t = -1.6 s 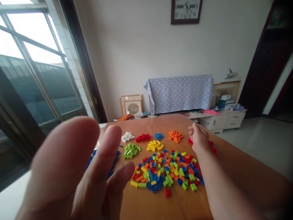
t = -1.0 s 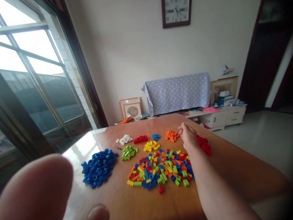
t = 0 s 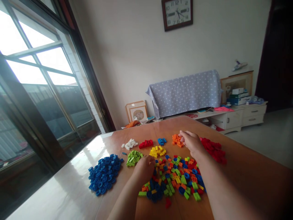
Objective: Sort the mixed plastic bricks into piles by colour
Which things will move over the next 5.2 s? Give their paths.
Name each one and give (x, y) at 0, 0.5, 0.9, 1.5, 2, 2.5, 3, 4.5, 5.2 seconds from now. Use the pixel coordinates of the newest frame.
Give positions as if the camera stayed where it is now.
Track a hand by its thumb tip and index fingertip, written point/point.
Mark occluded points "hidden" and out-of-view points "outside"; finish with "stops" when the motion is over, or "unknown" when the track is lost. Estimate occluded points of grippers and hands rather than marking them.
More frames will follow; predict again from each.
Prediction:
blue round brick: hidden hidden hidden hidden (138, 154) (114, 162) (89, 171) stops
left hand: (154, 162)/(154, 165) (152, 165)/(157, 161) (150, 163)/(153, 162) (152, 170)/(154, 168) (139, 155)/(139, 152) unknown
right hand: (180, 131)/(179, 136) (178, 132)/(178, 137) (177, 133)/(178, 138) (176, 135)/(176, 140) stops

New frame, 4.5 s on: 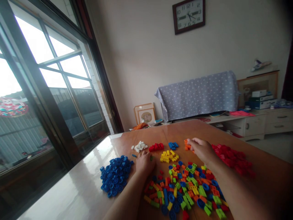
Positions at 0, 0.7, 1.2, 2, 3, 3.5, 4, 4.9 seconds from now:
small red brick: hidden hidden hidden hidden (176, 165) (176, 157) (179, 154) (164, 149)
left hand: (154, 159)/(153, 158) (155, 158)/(152, 154) (138, 146)/(144, 149) (146, 147)/(146, 148) (166, 169)/(167, 167) (157, 153)/(157, 156) (134, 146)/(138, 149) (134, 149)/(136, 151)
right hand: (189, 140)/(189, 146) (190, 139)/(189, 145) (189, 140)/(189, 145) (188, 141)/(190, 147) (178, 167)/(177, 166) (178, 160)/(179, 159) (179, 154)/(179, 153) (165, 150)/(165, 150)

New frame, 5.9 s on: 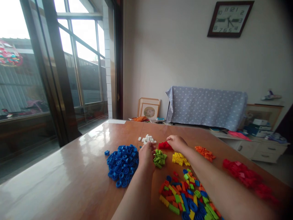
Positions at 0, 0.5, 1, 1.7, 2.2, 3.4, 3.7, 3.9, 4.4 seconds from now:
small green brick: hidden hidden hidden (212, 175) (211, 183) (158, 151) hidden hidden hidden
left hand: (152, 141)/(153, 145) (163, 143)/(162, 147) (171, 148)/(168, 153) (163, 144)/(162, 147) (158, 142)/(156, 144) (149, 141)/(150, 145) stops
right hand: (169, 142)/(167, 140) (194, 161)/(194, 166) (214, 178)/(205, 171) (216, 173)/(211, 173) (214, 187)/(218, 191) (159, 153)/(159, 156) (168, 155)/(166, 157) (183, 156)/(181, 159) (189, 177)/(187, 174)

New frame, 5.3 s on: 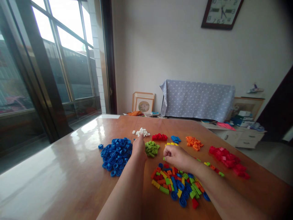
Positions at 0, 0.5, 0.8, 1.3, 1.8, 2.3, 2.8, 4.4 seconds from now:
small green brick: (164, 159) (158, 159) (158, 157) (156, 157) (157, 157) hidden hidden hidden
left hand: (143, 133)/(144, 137) (143, 134)/(144, 137) (143, 134)/(145, 137) (143, 134)/(145, 137) (147, 133)/(148, 136) (163, 149)/(164, 150) (168, 159)/(169, 162) (177, 162)/(182, 161)
right hand: (168, 158)/(167, 158) (163, 156)/(163, 157) (162, 156)/(162, 158) (161, 152)/(162, 156) (188, 148)/(187, 151) (184, 162)/(182, 163) (195, 156)/(194, 158) (205, 156)/(207, 161)

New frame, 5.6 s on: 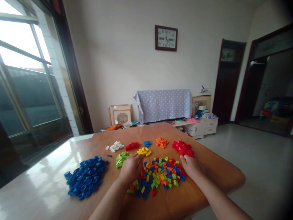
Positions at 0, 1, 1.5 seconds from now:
left hand: (143, 159)/(146, 159) (144, 199)/(125, 174) unknown

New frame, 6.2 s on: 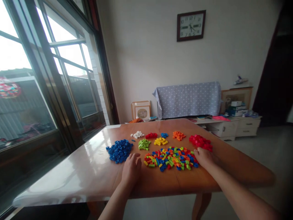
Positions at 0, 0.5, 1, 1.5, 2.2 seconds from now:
left hand: (139, 160)/(141, 156) (147, 164)/(148, 163) (149, 167)/(149, 170) (151, 174)/(152, 173) (142, 166)/(142, 163)

